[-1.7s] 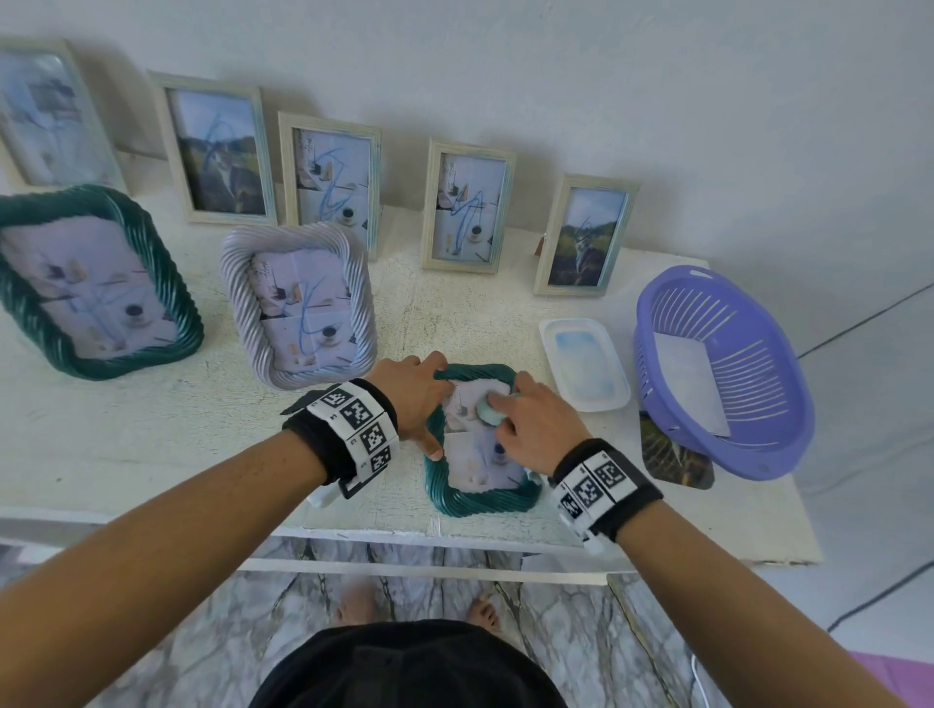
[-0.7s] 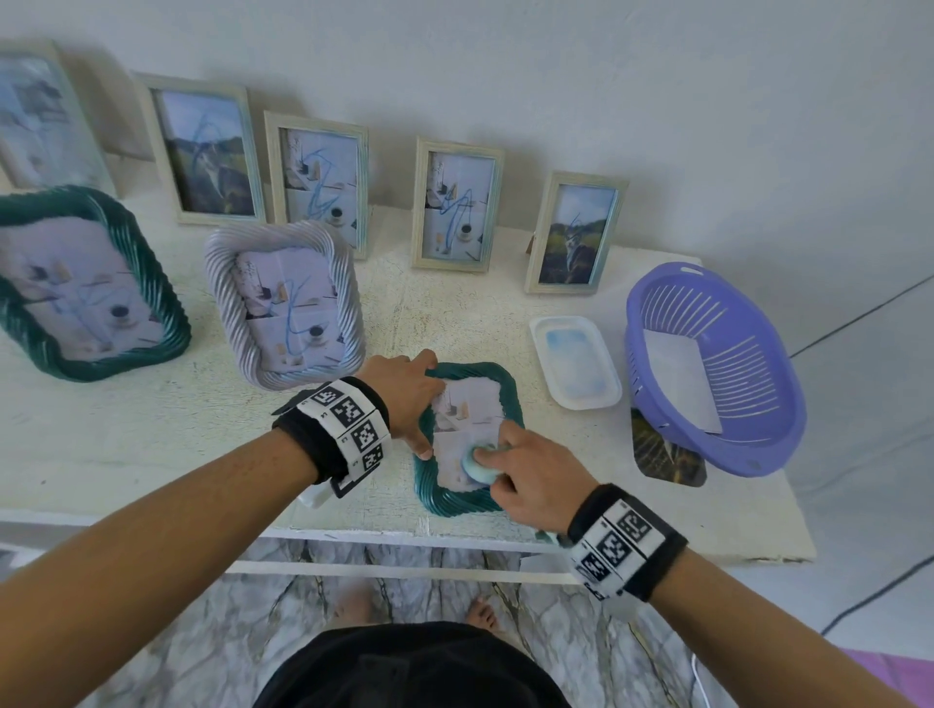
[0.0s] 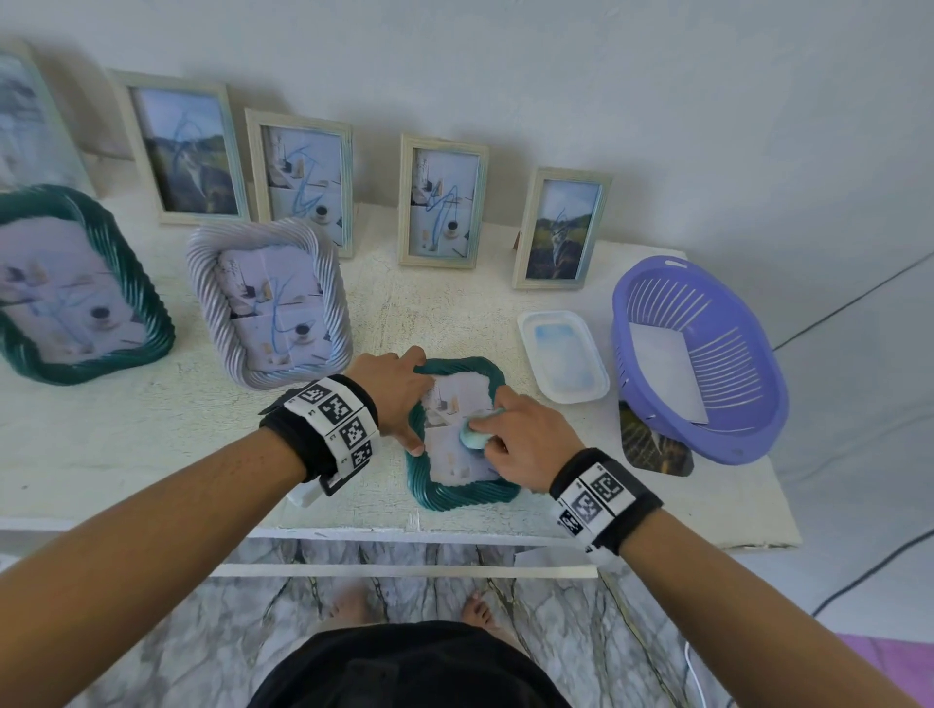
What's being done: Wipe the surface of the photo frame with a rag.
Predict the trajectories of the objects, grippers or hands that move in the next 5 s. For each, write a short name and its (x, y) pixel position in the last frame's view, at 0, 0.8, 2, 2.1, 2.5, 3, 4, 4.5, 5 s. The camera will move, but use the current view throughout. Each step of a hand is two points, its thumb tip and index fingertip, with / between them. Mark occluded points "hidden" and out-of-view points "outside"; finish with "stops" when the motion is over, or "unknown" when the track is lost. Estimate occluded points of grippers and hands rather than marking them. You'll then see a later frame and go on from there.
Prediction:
light green rag: (476, 434) (471, 447) (505, 444) (499, 427) (478, 377) (473, 420) (453, 476) (537, 401) (545, 347)
left hand: (424, 455)/(420, 391) (424, 453)/(425, 388) (426, 452)/(429, 382) (425, 452)/(429, 383) (424, 451)/(431, 379) (427, 450)/(423, 347) (429, 448)/(424, 363) stops
right hand: (488, 436)/(467, 422) (481, 441)/(456, 432) (512, 430)/(490, 446) (505, 415)/(486, 427) (488, 367)/(483, 367) (459, 374)/(459, 380) (462, 479)/(434, 471) (527, 375)/(506, 348) (554, 359)/(550, 311)

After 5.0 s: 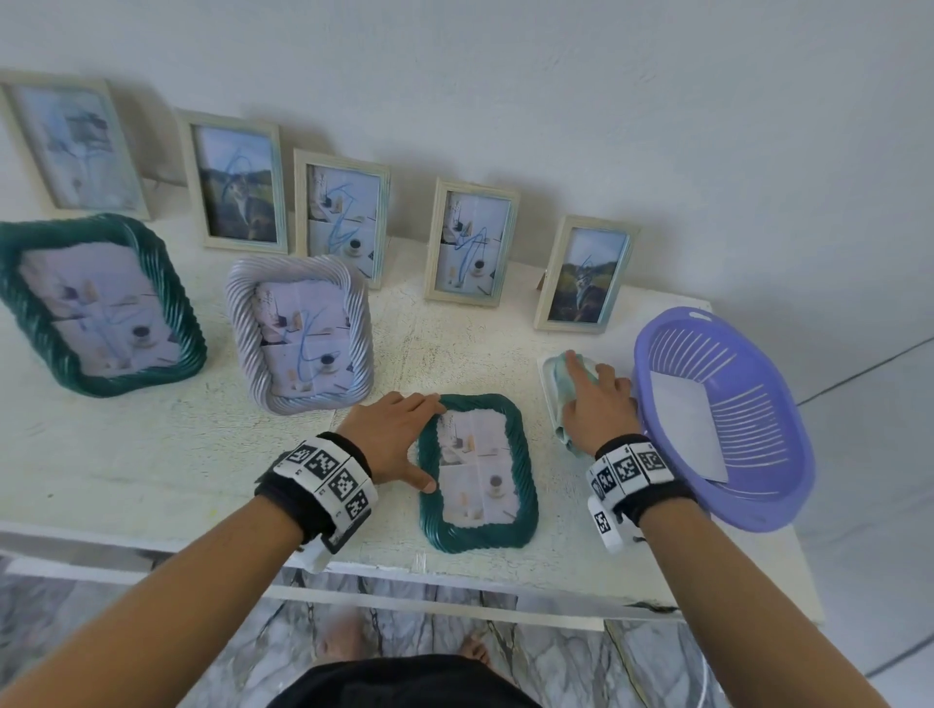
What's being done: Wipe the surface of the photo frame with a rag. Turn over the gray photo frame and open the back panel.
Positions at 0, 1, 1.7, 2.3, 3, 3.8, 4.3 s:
small green photo frame: (477, 472) (478, 449) (485, 445) (512, 416) (467, 332) stops
light green rag: (563, 391) (583, 398) stops
gray photo frame: (301, 334) (301, 334) (301, 334) (301, 334) (301, 334) (301, 334) (312, 354)
still-life photo print: (304, 337) (304, 337) (304, 337) (304, 337) (304, 337) (304, 337) (314, 357)
left hand: (439, 488)/(443, 404) (505, 437)/(453, 388) (535, 456)/(460, 370) (454, 346)/(476, 359) (421, 272)/(432, 295) (291, 334)/(282, 316) (274, 353)/(227, 307)
right hand: (572, 404)/(571, 355) (498, 440)/(493, 439) (542, 445)/(532, 441) (576, 379)/(537, 390) (516, 330)/(505, 326) (436, 357)/(425, 341) (372, 352)/(374, 357)

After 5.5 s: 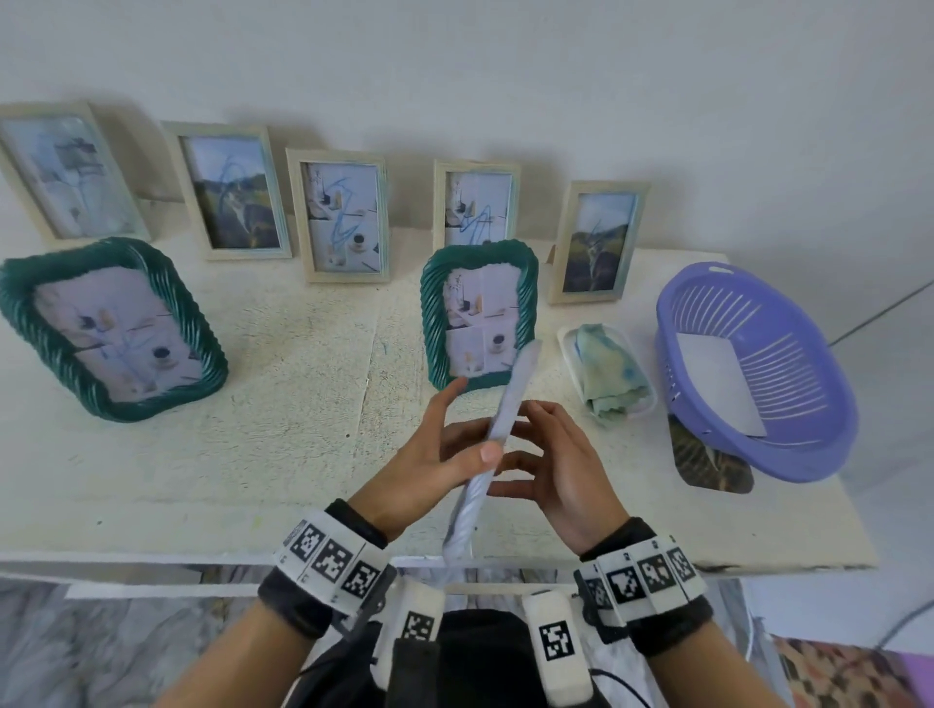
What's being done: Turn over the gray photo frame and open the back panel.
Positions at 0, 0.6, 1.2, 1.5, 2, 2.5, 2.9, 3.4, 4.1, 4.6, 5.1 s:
gray photo frame: (492, 448) (505, 484) stops
brown back panel: hidden (506, 488) (504, 488) (504, 488) (504, 488) (504, 488) (504, 488) (504, 488) (504, 488) (503, 485) (567, 478)
left hand: (499, 449)/(471, 374) (449, 461)/(443, 469) (455, 461)/(441, 472) (455, 463)/(437, 469) (470, 405)/(437, 426) (461, 422)/(437, 429) (497, 494)/(438, 433) (497, 493)/(438, 427) (476, 537)/(444, 437) (456, 533)/(460, 481) (454, 533)/(458, 482)
right hand: (527, 406)/(506, 415) (563, 446)/(551, 436) (551, 456)/(542, 439) (527, 477)/(525, 438) (516, 486)/(524, 442) (515, 485)/(525, 441) (562, 533)/(545, 535) (570, 539)/(565, 553) (536, 527)/(526, 524) (482, 520)/(509, 470) (581, 480)/(564, 451)

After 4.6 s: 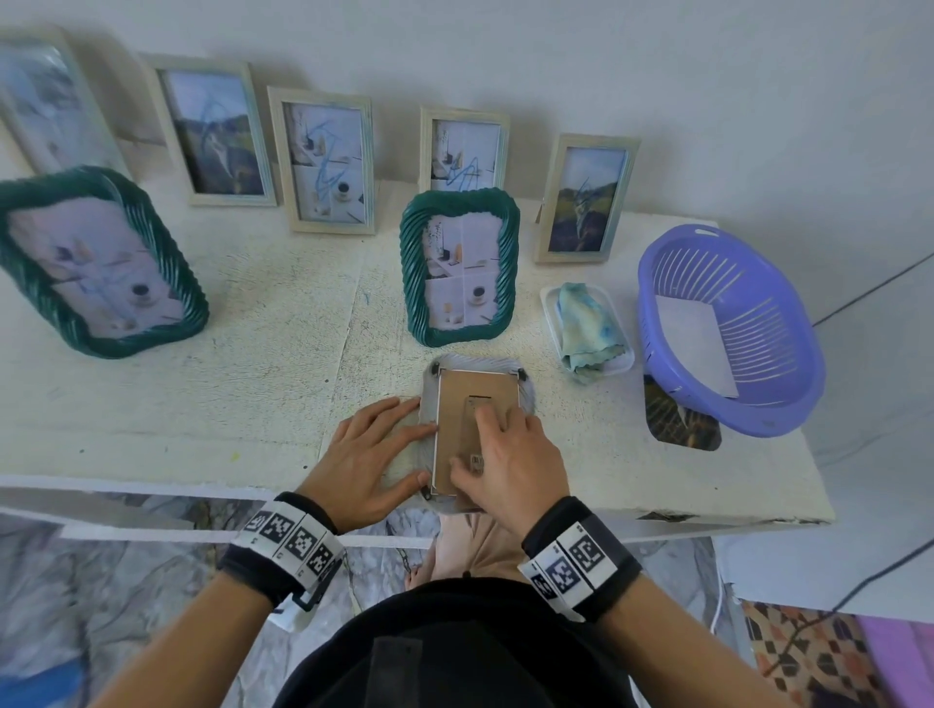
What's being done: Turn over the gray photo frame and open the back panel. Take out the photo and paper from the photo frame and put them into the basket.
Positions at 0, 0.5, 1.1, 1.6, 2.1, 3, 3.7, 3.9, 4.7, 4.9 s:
brown back panel: (476, 432) (535, 423) (569, 431) (585, 436) stops
still-life photo print: hidden (478, 433) (478, 433) (478, 430) (478, 424) (594, 412) (671, 463) (671, 457) (671, 430) (671, 430)
left hand: (427, 474)/(434, 427) (425, 474)/(432, 428) (426, 473)/(433, 427) (427, 473)/(432, 427) (427, 472)/(433, 423) (435, 467)/(433, 418) (652, 379)/(679, 343) (673, 363)/(674, 346) (664, 398)/(664, 355) (667, 389)/(663, 355)
right hand: (453, 463)/(482, 418) (548, 424)/(533, 398) (553, 452)/(561, 430) (468, 495)/(479, 464) (480, 483)/(480, 470) (629, 443)/(649, 457) (705, 513)/(692, 497) (700, 517)/(687, 489) (741, 461)/(736, 471) (744, 337)/(740, 335)

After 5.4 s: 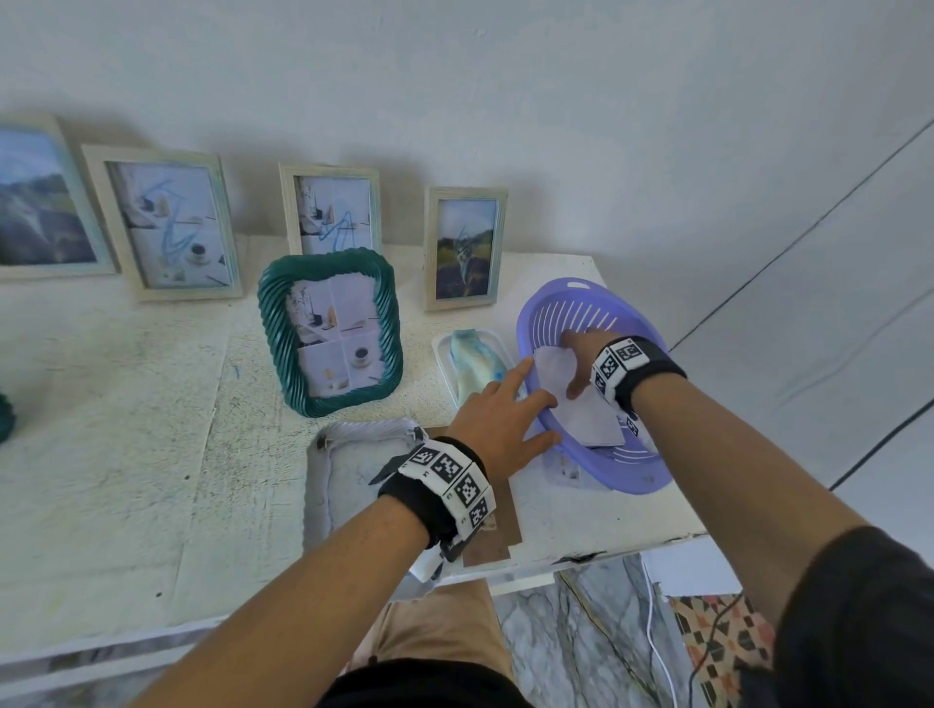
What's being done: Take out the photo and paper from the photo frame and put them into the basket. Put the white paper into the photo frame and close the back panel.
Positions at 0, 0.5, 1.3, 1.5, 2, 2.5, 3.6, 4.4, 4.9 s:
brown back panel: (490, 511) (490, 511) (490, 511) (490, 511) (490, 511) (490, 511) (489, 514) (367, 515) (367, 512)
white paper sheet: (576, 397) (592, 367) (364, 465) (367, 483) (375, 502) (374, 510) (373, 511) hidden hidden
left hand: (557, 432)/(552, 398) (523, 414)/(525, 382) (317, 474)/(324, 466) (326, 498)/(323, 495) (335, 515)/(325, 478) (338, 520)/(322, 468) (314, 512)/(328, 479) (313, 513)/(321, 482) (320, 513)/(320, 473)
right hand: (567, 398)/(564, 341) (626, 321)/(600, 315) (402, 460)/(404, 445) (405, 483)/(407, 469) (413, 494)/(433, 493) (409, 500)/(418, 476) (478, 517)/(515, 509) (342, 519)/(394, 481) (360, 502)/(404, 487)

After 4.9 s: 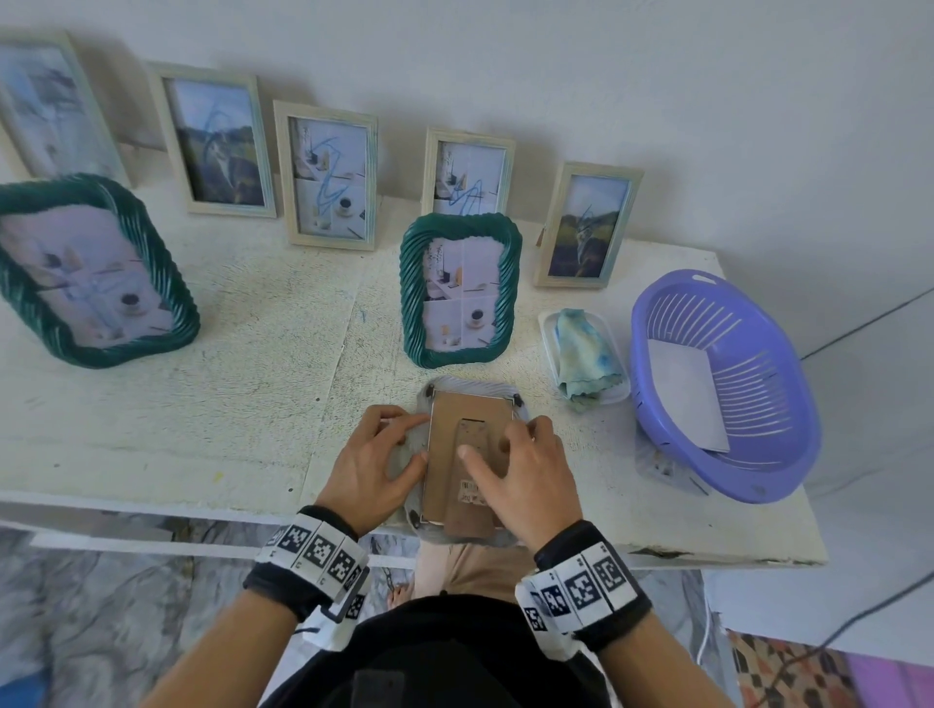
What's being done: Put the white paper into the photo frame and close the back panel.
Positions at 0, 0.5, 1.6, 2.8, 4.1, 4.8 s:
left hand: (427, 452)/(428, 417) (463, 502)/(464, 443) (458, 486)/(462, 444) (426, 509)/(432, 428) (469, 478)/(474, 440) (458, 425)/(438, 379)
right hand: (464, 449)/(502, 446) (510, 534)/(530, 531) (505, 522)/(511, 513) (489, 513)/(483, 501) (506, 442)/(498, 407) (506, 447)/(496, 419)

